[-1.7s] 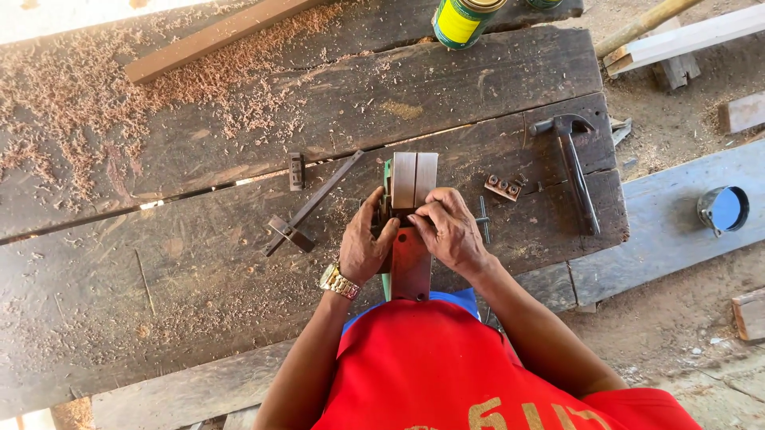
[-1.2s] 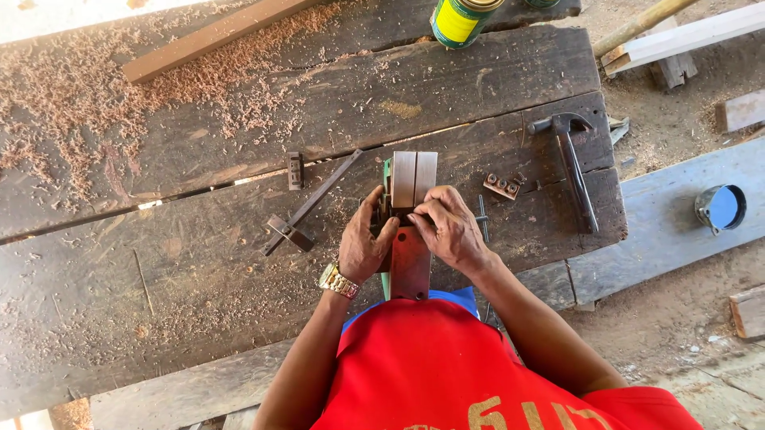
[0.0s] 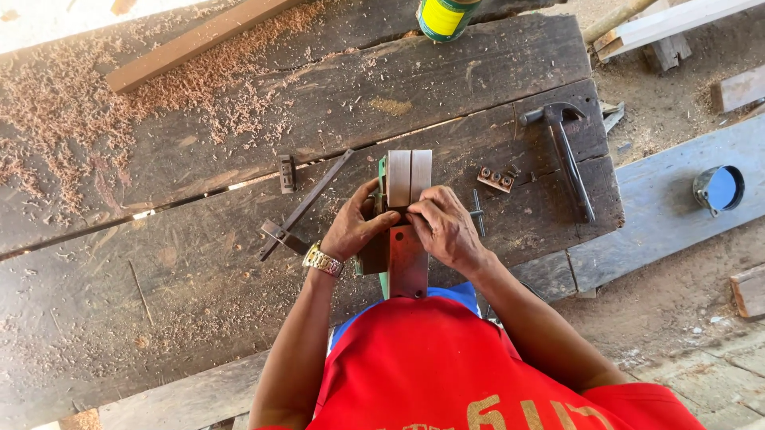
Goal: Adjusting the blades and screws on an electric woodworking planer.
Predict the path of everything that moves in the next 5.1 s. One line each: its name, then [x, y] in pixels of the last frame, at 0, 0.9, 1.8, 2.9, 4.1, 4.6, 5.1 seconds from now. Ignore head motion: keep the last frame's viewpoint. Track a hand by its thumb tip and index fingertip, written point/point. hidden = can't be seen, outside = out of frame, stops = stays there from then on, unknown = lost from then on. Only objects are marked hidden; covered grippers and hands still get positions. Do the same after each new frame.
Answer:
T-handle socket wrench: [476, 213] [476, 213] [476, 213] [454, 219] [429, 208] [425, 219] [432, 213]
left hand: [395, 216]/[380, 177] [409, 215]/[382, 178] [412, 221]/[369, 195] [401, 219]/[370, 191] [399, 225]/[371, 195] stops
right hand: [410, 218]/[414, 210] [418, 212]/[420, 205] [422, 216]/[421, 211] [458, 210]/[463, 211] [432, 219]/[423, 210] [415, 224]/[416, 216] [425, 218]/[423, 209]

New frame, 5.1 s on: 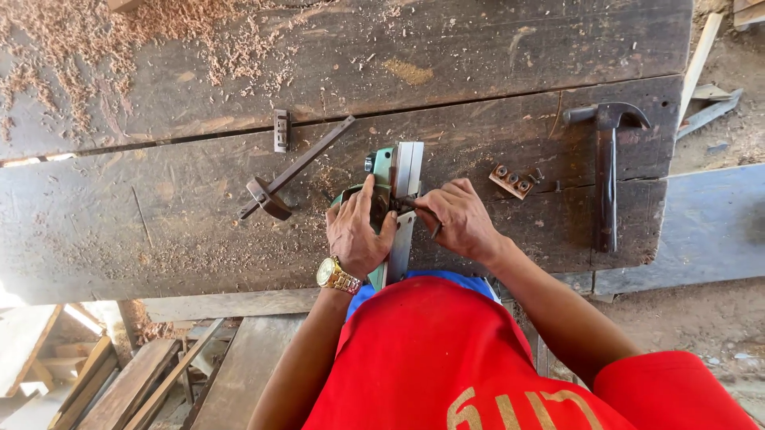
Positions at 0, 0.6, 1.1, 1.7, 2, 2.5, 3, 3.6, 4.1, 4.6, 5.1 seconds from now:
T-handle socket wrench: [428, 214] [413, 202] [422, 205] [422, 195] [431, 206] [428, 224] [429, 206] [428, 224] [421, 202] [433, 206] [422, 204]
right hand: [423, 213]/[421, 205] [420, 225]/[406, 211] [414, 208]/[415, 207] [421, 223]/[404, 208] [416, 214]/[410, 203] [418, 218]/[411, 208] [410, 211]/[412, 212] [417, 220]/[409, 208] [421, 227]/[406, 212] [413, 210]/[417, 212] [422, 223]/[406, 211]

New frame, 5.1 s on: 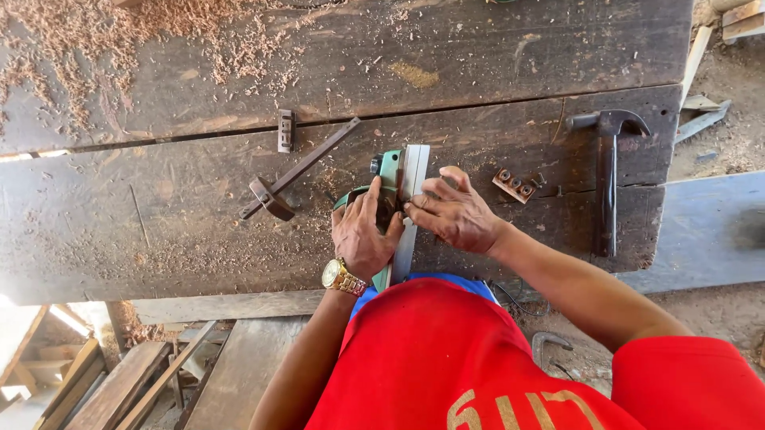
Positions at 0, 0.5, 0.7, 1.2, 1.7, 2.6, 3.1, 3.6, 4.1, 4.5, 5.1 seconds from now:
T-handle socket wrench: [427, 201] [428, 208] [445, 208] [431, 206] [434, 218] [442, 214] [439, 219] [436, 211] [432, 217] stops
right hand: [425, 220]/[409, 208] [408, 212]/[415, 207] [427, 209]/[432, 204] [430, 217]/[422, 208] [424, 218]/[417, 207] [429, 212]/[429, 204] [426, 215]/[427, 208] [425, 214]/[429, 207] [423, 215]/[425, 211] [422, 221]/[421, 210] [420, 215]/[424, 209]

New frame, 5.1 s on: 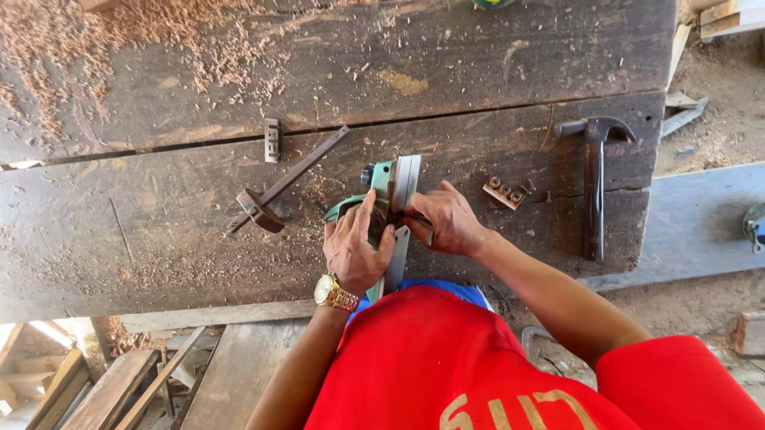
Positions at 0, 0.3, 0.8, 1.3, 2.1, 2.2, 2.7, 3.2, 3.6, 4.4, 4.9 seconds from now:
green electric planer with metal sole: [387, 226] [386, 223] [386, 224] [386, 223] [387, 216] [385, 218] [389, 211] [375, 212] [386, 209] [381, 201] [360, 209]
T-handle socket wrench: [424, 223] [422, 228] [419, 228] [418, 223] [463, 222] [464, 225] [479, 223] [495, 221] stops
left hand: [391, 229]/[371, 188] [391, 228]/[372, 186] [391, 229]/[370, 186] [389, 229]/[371, 189] [398, 210]/[357, 167] [397, 211]/[359, 167] [372, 206]/[359, 162] [346, 201]/[340, 168] [357, 208]/[349, 168] [346, 194]/[338, 167] [327, 203]/[323, 174]
right hand: [411, 220]/[415, 215] [413, 228]/[408, 220] [412, 232]/[402, 218] [396, 225]/[405, 221] [471, 244]/[469, 212] [467, 243]/[469, 212] [437, 199]/[429, 165] [408, 200]/[407, 170] [421, 182]/[421, 169] [481, 146]/[487, 139] [294, 122]/[292, 103]

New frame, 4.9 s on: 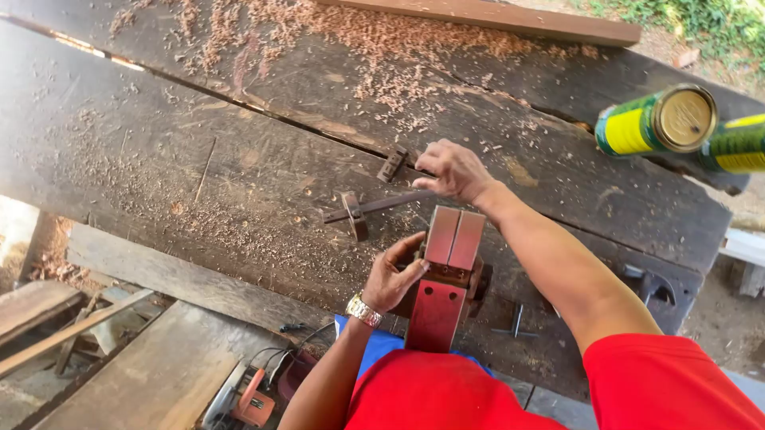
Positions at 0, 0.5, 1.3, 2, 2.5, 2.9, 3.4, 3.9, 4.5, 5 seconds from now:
green electric planer with metal sole: [445, 277] [437, 280] [456, 291] [491, 298] stops
slotted planer blade assembly: [392, 165] [377, 172] [567, 235] [501, 303] [498, 303] [497, 301] [492, 299] [492, 296] [492, 289] [493, 289]
left hand: [426, 262]/[427, 234] [416, 266]/[418, 239] [439, 283]/[439, 251] [478, 306]/[456, 278] [478, 306]/[464, 279] [478, 307]/[485, 300] [470, 308]/[462, 294] [468, 306]/[465, 286] [468, 294]/[466, 279] [465, 295]/[462, 282]
right hand: [417, 181]/[422, 166] [379, 193]/[382, 168] [600, 249]/[590, 247] [519, 315]/[506, 310] [507, 314]/[506, 317] [503, 314]/[501, 317] [501, 313]/[502, 316] [499, 311]/[500, 313] [503, 301]/[506, 304] [504, 301]/[508, 304]

